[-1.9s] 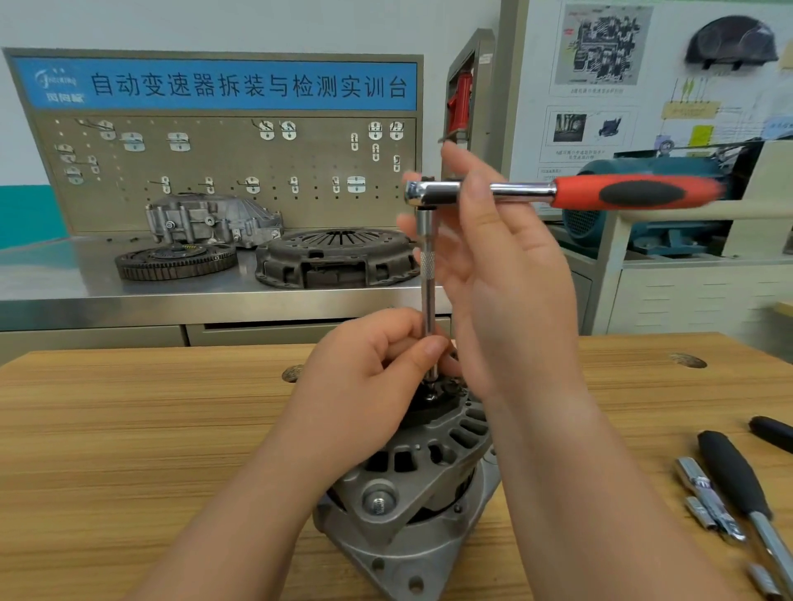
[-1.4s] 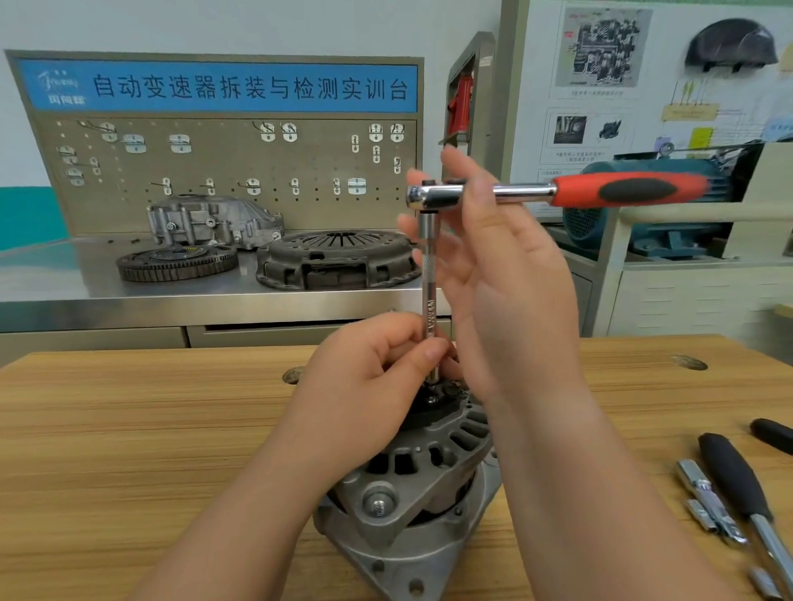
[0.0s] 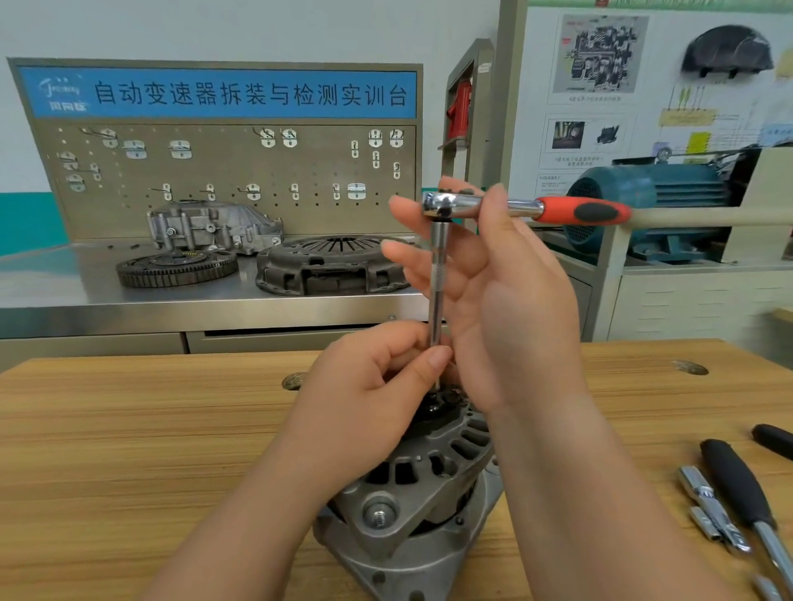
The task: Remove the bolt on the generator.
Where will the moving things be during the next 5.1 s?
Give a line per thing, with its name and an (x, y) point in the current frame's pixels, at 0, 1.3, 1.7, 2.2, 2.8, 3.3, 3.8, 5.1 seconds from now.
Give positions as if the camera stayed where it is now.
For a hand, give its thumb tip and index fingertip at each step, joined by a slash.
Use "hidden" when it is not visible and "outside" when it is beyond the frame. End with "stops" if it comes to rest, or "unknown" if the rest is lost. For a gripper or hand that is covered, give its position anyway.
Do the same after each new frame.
red-handled ratchet wrench with extension bar: (515, 208) (508, 214) (518, 214) (520, 214) (498, 213) (508, 215) (521, 215) (528, 205)
left hand: (456, 339)/(468, 364) (449, 343)/(458, 365) (446, 349)/(454, 367) (446, 344)/(459, 369) (449, 352)/(453, 383) (449, 351)/(458, 370) (449, 351)/(454, 386) (454, 342)/(461, 359)
right hand: (482, 190)/(435, 187) (442, 199)/(430, 146) (441, 198)/(428, 154) (442, 199)/(433, 145) (434, 203)/(432, 149) (436, 203)/(428, 154) (443, 199)/(428, 154) (459, 192)/(433, 162)

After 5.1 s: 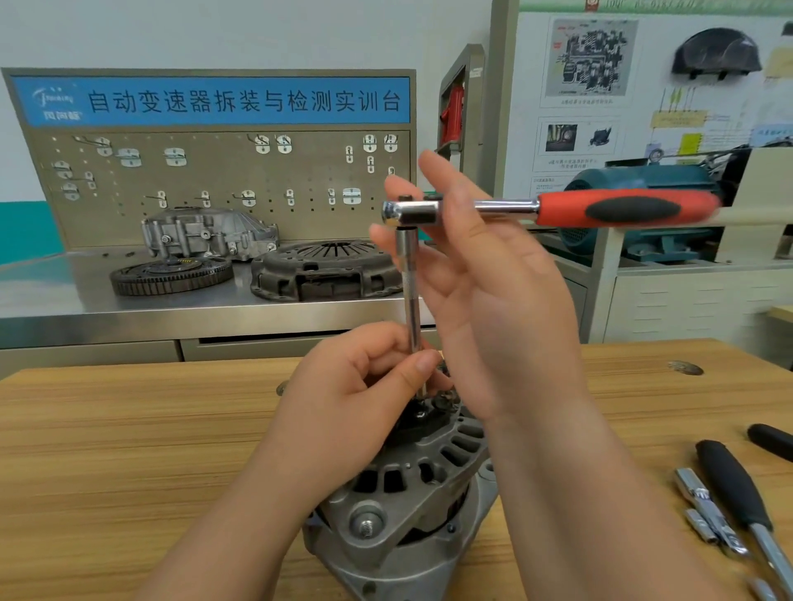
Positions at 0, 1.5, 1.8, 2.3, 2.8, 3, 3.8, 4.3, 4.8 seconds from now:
red-handled ratchet wrench with extension bar: (511, 209) (497, 215) (488, 207) (493, 209) (490, 206) (502, 214) (502, 211) stops
left hand: (441, 347)/(449, 364) (436, 349)/(447, 383) (439, 353)/(457, 364) (437, 351)/(455, 379) (440, 343)/(457, 362) (438, 343)/(449, 366) (435, 344)/(448, 368) (437, 345)/(454, 358) (435, 340)/(450, 358)
right hand: (441, 197)/(414, 167) (420, 202)/(412, 162) (467, 199)/(411, 183) (467, 193)/(422, 179) (462, 191)/(422, 177) (428, 202)/(421, 156) (467, 191)/(417, 181) (465, 195)/(412, 185) (463, 197)/(428, 175)

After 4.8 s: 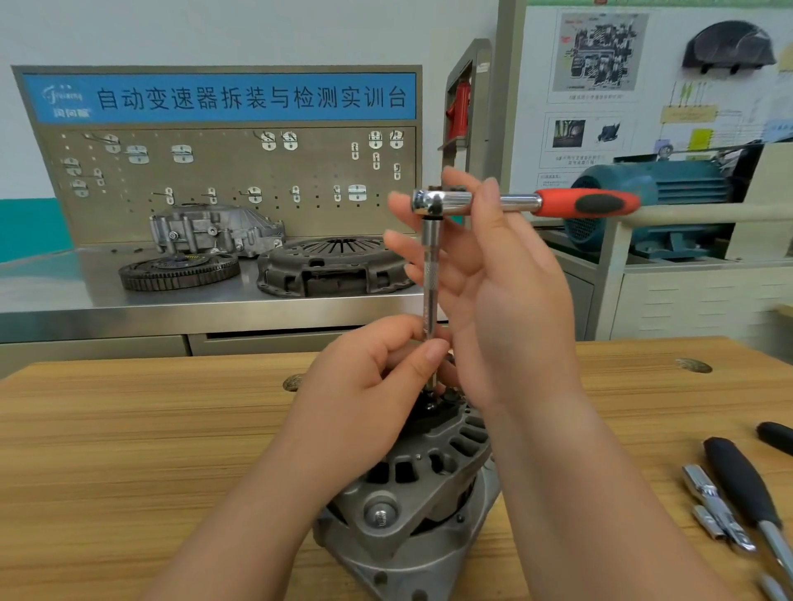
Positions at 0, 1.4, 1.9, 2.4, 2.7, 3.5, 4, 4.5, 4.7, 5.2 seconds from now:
left hand: (443, 333)/(458, 352) (446, 334)/(458, 347) (448, 342)/(447, 370) (447, 334)/(462, 347) (441, 336)/(446, 353) (443, 331)/(445, 352) (443, 331)/(446, 353) (447, 338)/(450, 355) (443, 335)/(447, 361) (450, 337)/(463, 340)
right hand: (473, 190)/(437, 168) (466, 182)/(423, 164) (478, 184)/(415, 171) (457, 183)/(419, 158) (426, 192)/(406, 158) (460, 183)/(413, 171) (458, 183)/(425, 153) (439, 187)/(415, 152) (471, 180)/(413, 178) (457, 176)/(422, 155)

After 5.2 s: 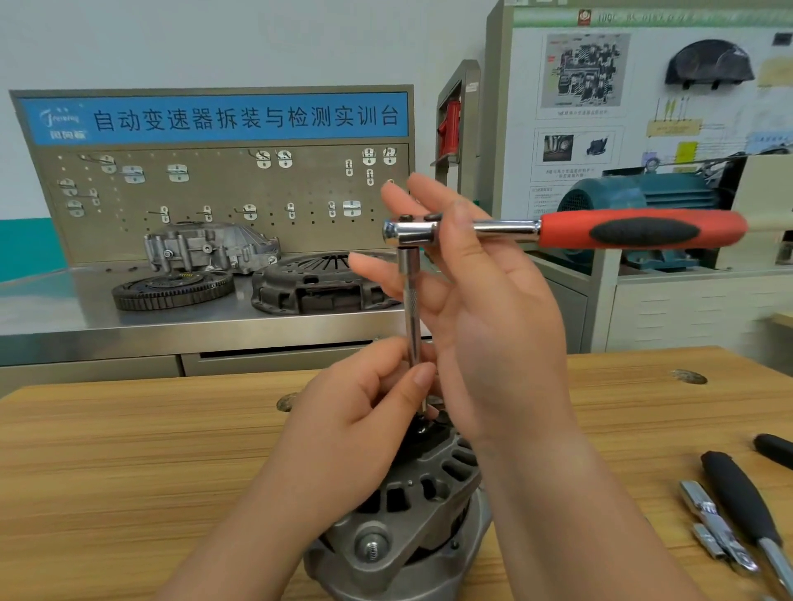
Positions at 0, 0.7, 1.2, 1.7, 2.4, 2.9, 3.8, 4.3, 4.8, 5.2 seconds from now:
red-handled ratchet wrench with extension bar: (509, 229) (467, 249) (491, 237) (487, 239) (496, 224) (508, 230) (486, 234) (496, 223) (480, 214) (491, 223)
left hand: (438, 361)/(452, 363) (431, 367)/(440, 382) (431, 357)/(442, 373) (433, 366)/(448, 379) (429, 356)/(433, 375) (428, 353)/(443, 377) (430, 353)/(439, 370) stops
right hand: (439, 204)/(404, 184) (395, 229)/(382, 189) (415, 220)/(394, 187) (418, 223)/(410, 184) (448, 208)/(408, 197) (433, 215)/(422, 182) (411, 228)/(403, 191) (426, 221)/(406, 197) (425, 219)/(411, 191) (446, 215)/(413, 193)

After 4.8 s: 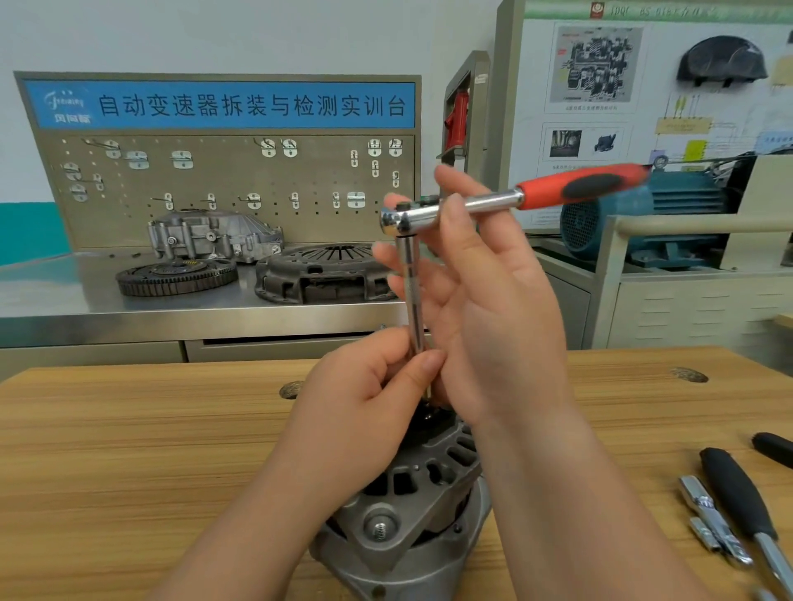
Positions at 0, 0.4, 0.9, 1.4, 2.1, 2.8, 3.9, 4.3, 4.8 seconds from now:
red-handled ratchet wrench with extension bar: (493, 202) (503, 211) (503, 209) (508, 213) (505, 212) (508, 212) (511, 213) (492, 208) (507, 212)
left hand: (439, 350)/(439, 362) (436, 342)/(444, 359) (447, 344)/(443, 358) (436, 341)/(442, 371) (436, 344)/(433, 374) (437, 340)/(441, 367) (434, 344)/(445, 379) (446, 347)/(446, 385) (441, 344)/(456, 363)
right hand: (438, 205)/(424, 177) (459, 202)/(426, 180) (455, 200)/(427, 177) (447, 203)/(434, 168) (453, 200)/(424, 181) (444, 203)/(422, 182) (441, 207)/(425, 182) (467, 200)/(424, 181) (454, 204)/(425, 181)

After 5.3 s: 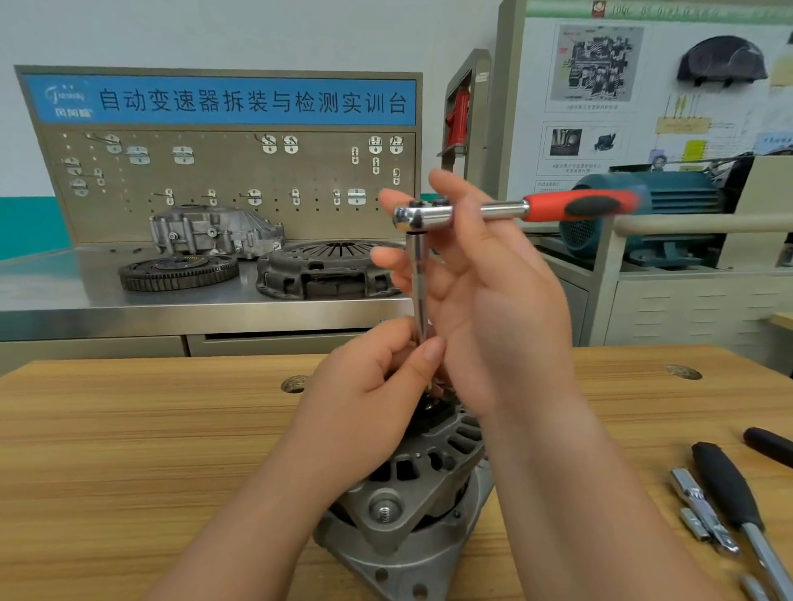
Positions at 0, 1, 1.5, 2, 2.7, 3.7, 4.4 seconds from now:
red-handled ratchet wrench with extension bar: (501, 211) (508, 216) (492, 222) (492, 222) (509, 212) (492, 224) (506, 217)
right hand: (451, 200)/(420, 177) (440, 211)/(422, 183) (427, 212)/(411, 174) (422, 214)/(411, 180) (440, 203)/(422, 171) (426, 215)/(417, 187) (437, 211)/(434, 179)

